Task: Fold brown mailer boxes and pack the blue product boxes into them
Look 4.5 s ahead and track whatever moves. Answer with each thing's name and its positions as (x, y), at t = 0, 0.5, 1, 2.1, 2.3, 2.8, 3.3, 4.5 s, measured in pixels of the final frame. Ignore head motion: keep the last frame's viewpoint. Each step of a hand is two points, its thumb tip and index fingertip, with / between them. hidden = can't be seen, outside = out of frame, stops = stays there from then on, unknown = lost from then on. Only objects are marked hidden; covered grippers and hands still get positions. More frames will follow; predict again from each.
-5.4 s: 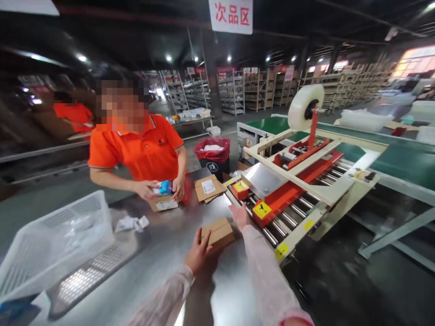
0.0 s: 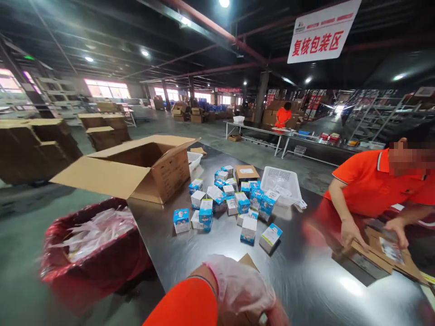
blue product box: (271, 237) (271, 237) (276, 241) outside outside outside outside outside

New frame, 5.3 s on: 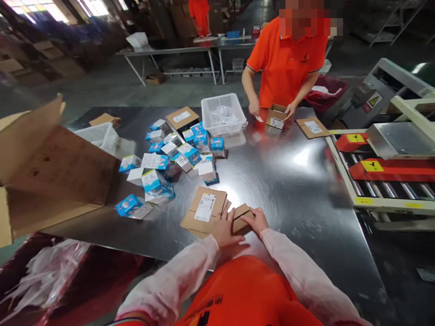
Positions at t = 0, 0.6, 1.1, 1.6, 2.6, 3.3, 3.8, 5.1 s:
brown mailer box: (240, 219) (248, 221) (311, 172) (348, 163) hidden hidden hidden hidden
brown mailer box: (205, 209) (205, 209) hidden hidden (204, 211) (227, 217) (257, 226) hidden
left hand: (239, 238)/(231, 207) (241, 232)/(241, 218) (305, 176)/(305, 171) (346, 173)/(350, 158) (192, 220)/(193, 211) (216, 230)/(214, 218) (239, 229)/(235, 216) unknown
right hand: (241, 217)/(246, 209) (260, 211)/(260, 210) (319, 217)/(320, 213) (302, 222)/(309, 215) (221, 219)/(221, 213) (249, 215)/(249, 210) (278, 223)/(274, 219) unknown

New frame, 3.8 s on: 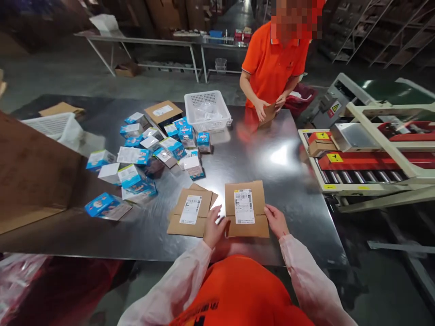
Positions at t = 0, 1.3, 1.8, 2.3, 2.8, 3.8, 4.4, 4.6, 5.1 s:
brown mailer box: (246, 209) hidden (240, 232) (258, 212) (237, 209) (226, 215) (220, 216) (221, 219) (220, 215)
blue product box: (193, 166) (193, 166) (193, 166) (193, 166) (193, 160) (229, 215) (219, 217) (223, 219) hidden

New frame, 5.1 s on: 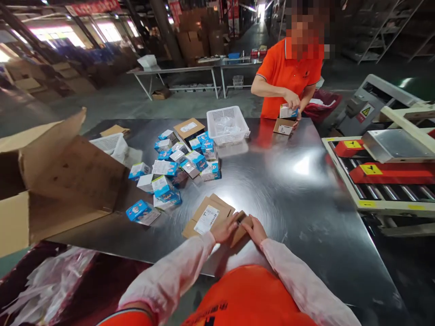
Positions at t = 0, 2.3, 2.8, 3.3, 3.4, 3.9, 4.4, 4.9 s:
brown mailer box: (206, 220) hidden (209, 220) (236, 221) (246, 235) (257, 242) (258, 252) (263, 244)
right hand: (244, 223)/(247, 214) (311, 229)/(318, 226) (230, 223)/(227, 226) (248, 222)/(247, 221) (251, 229)/(252, 230) (262, 243)/(257, 241) (253, 263)/(252, 260) (251, 271)/(258, 275)

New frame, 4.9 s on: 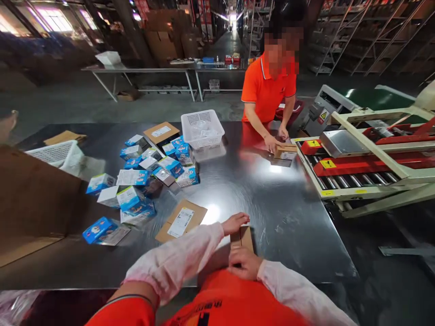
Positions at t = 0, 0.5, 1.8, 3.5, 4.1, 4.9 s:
brown mailer box: (241, 243) (260, 226) (248, 229) (238, 218) (238, 222) (238, 229)
blue product box: (171, 168) (171, 168) (245, 220) (237, 219) hidden hidden
left hand: (246, 224)/(250, 222) (246, 248)/(254, 249) (236, 235)/(248, 222) (229, 216)/(235, 207) (234, 222)/(239, 215) (235, 242)/(240, 222)
right hand: (230, 272)/(237, 275) (266, 216)/(268, 224) (256, 213)/(253, 216) unknown

